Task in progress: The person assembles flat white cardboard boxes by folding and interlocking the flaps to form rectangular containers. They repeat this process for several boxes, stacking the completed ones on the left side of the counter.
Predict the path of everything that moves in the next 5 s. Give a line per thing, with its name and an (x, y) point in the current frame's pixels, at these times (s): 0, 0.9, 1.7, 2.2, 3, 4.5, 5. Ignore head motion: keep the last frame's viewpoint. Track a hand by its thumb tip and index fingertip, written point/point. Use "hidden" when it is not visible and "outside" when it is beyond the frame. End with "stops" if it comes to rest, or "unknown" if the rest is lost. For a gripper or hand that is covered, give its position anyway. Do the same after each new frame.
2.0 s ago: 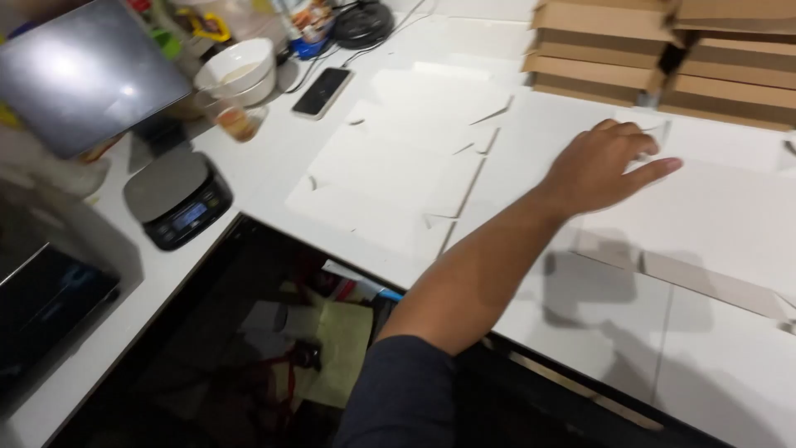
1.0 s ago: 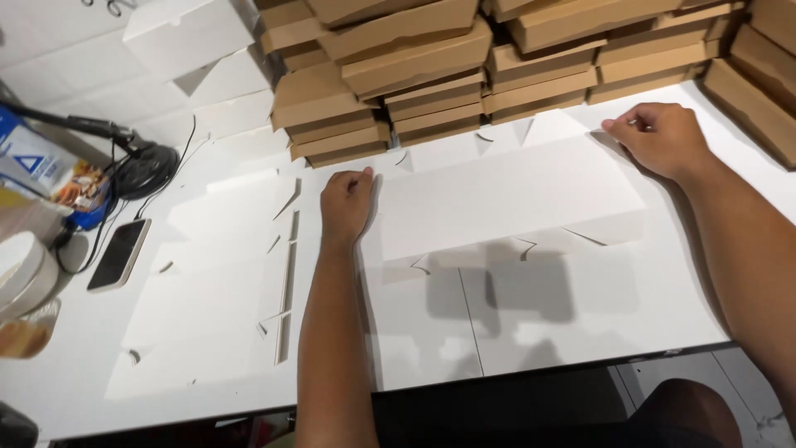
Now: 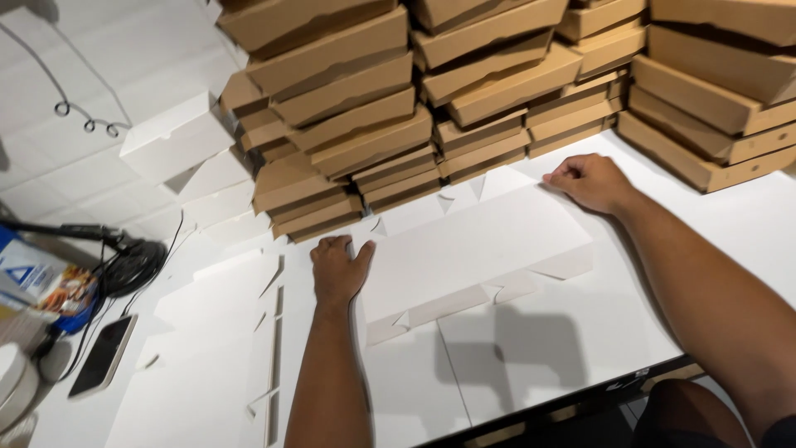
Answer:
white cardboard folding box: (466, 253) (462, 256) (469, 247) (471, 248) (468, 246) (469, 248) (463, 236)
left hand: (371, 245)/(350, 243) (368, 243)/(348, 240) (367, 243)/(349, 240) (368, 245)/(349, 240) (367, 245)/(349, 240) (438, 290)/(420, 234) (391, 359)/(397, 286)
right hand: (550, 180)/(553, 181) (543, 177)/(558, 187) (541, 177)/(556, 190) (540, 177)/(558, 192) (539, 178)/(557, 192) (523, 230)/(511, 183) (466, 281)/(466, 279)

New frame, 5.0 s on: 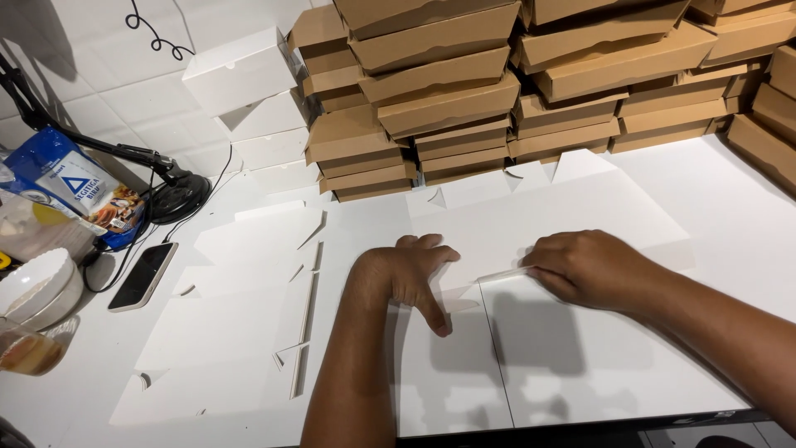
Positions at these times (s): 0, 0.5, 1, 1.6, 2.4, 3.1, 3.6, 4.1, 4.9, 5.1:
white cardboard folding box: (541, 224) (566, 219) (568, 214) (571, 212) (570, 210) (572, 215) (564, 209) (561, 213) (568, 222) (572, 227)
left hand: (443, 342)/(453, 265) (466, 262)/(460, 279) (477, 256)/(483, 265) (503, 245)/(507, 240) (512, 254)/(520, 245) (509, 260)/(517, 246) (517, 263)/(526, 247) (517, 264)/(529, 250) (525, 279)/(536, 258) (545, 292)/(558, 283)
right hand: (529, 274)/(528, 272) (561, 266)/(568, 275) (548, 251)/(546, 247) (544, 260)/(543, 252) (540, 255)/(545, 255) (622, 295)/(589, 248) (600, 243)/(591, 236) (582, 255)/(579, 248) (627, 265)/(640, 271) (651, 288)/(646, 276)

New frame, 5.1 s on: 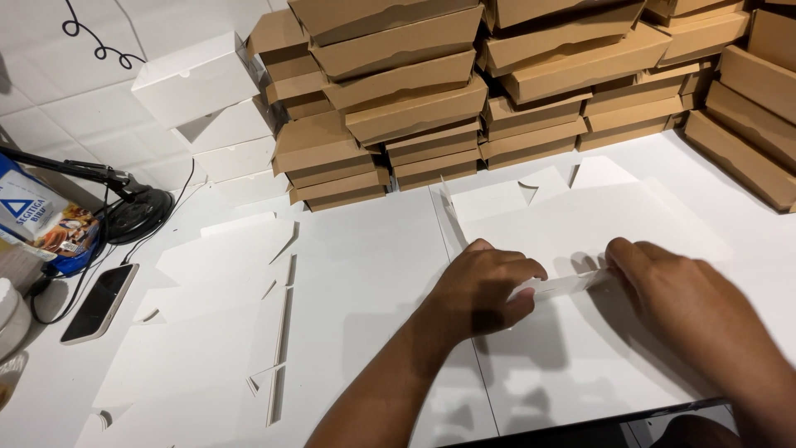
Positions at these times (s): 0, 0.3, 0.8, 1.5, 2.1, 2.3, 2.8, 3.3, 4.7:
white cardboard folding box: (547, 227) (569, 226) (571, 221) (568, 237) (578, 236) (563, 244) (528, 224) (497, 218) (481, 219)
left hand: (524, 293)/(536, 283) (527, 289)/(546, 282) (537, 296)/(559, 292) (464, 222)/(461, 207) (476, 218)/(486, 195) (458, 209)/(490, 215) (534, 341)/(530, 261) (525, 278)/(516, 248) (469, 256)/(480, 247)
right hand: (625, 283)/(619, 271) (600, 294)/(594, 280) (583, 305)/(566, 285) (573, 356)/(629, 286) (612, 333)/(654, 290) (607, 331)/(638, 283) (615, 252)/(590, 236) (558, 214)/(528, 194) (508, 251)/(515, 243)

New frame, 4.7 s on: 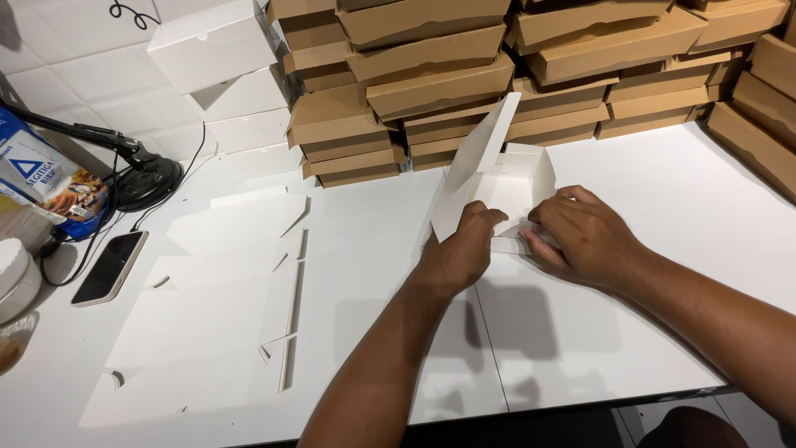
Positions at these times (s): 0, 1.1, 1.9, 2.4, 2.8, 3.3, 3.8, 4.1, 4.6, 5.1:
white cardboard folding box: (500, 199) (502, 186) (517, 186) (518, 184) (521, 180) (520, 177) (516, 198) (513, 209) (505, 203) (506, 198)
left hand: (487, 235)/(497, 227) (499, 245)/(539, 192) (465, 245)/(478, 242) (496, 224)/(486, 227) (496, 216)/(497, 228) (521, 230)/(523, 237) (522, 293)/(467, 193) (473, 264)/(443, 209) (466, 264)/(429, 181) (469, 243)/(429, 173)
right hand: (525, 233)/(532, 225) (525, 235)/(524, 233) (541, 234)/(525, 225) (524, 235)/(521, 232) (523, 232)/(520, 230) (517, 256)/(528, 239) (576, 168)/(564, 138) (585, 176)/(564, 169) (552, 212)/(538, 158) (549, 215)/(541, 164)

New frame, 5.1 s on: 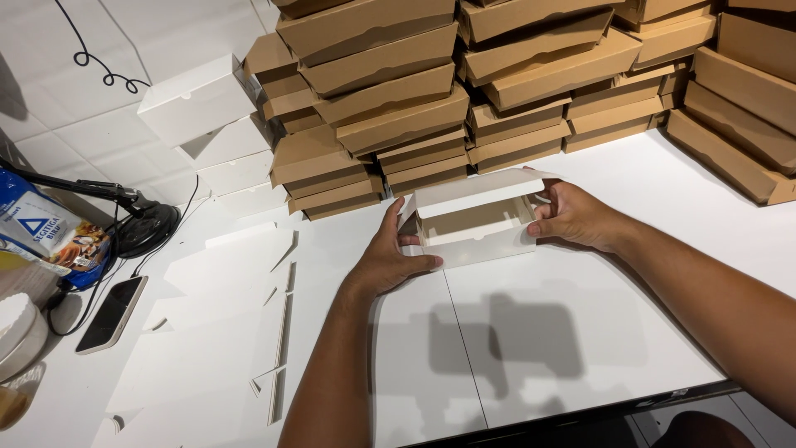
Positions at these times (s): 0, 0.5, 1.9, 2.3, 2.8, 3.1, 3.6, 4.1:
left hand: (440, 268)/(401, 202) (418, 241)/(392, 212) (430, 225)/(420, 199) (432, 225)/(411, 199) (434, 238)/(427, 204) (436, 238)/(428, 204) (431, 229)/(427, 203) (421, 218)/(412, 198)
right hand: (518, 233)/(509, 184) (567, 167)/(560, 133) (523, 215)/(519, 202) (524, 216)/(521, 202) (535, 225)/(520, 188) (533, 232)/(519, 190) (535, 215)/(509, 191) (510, 255)/(490, 214)

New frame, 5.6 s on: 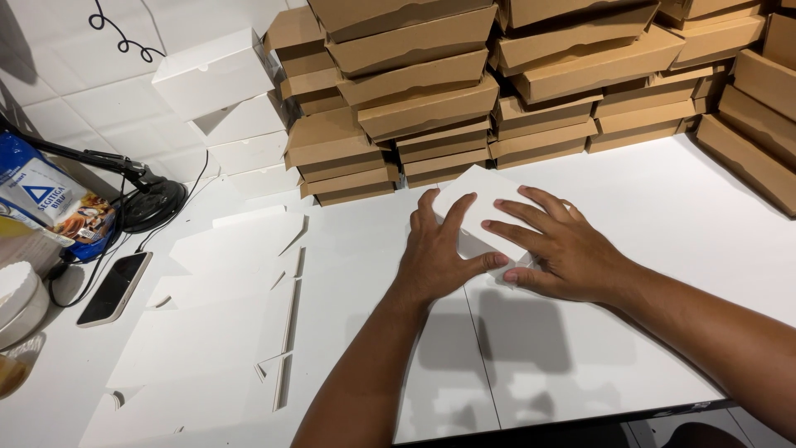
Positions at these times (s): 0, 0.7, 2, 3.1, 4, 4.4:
white cardboard folding box: (488, 218) (496, 202) (184, 24) (199, 24) stops
left hand: (507, 257)/(470, 198) (451, 204)/(434, 188) (107, 20)/(74, 54) (167, 44)/(130, 55) (264, 96)/(197, 51) (227, 129)/(155, 95)
right hand: (504, 275)/(487, 228) (542, 228)/(529, 174) (508, 265)/(498, 230) (504, 269)/(489, 231) (523, 268)/(509, 236) (508, 248)/(491, 222)

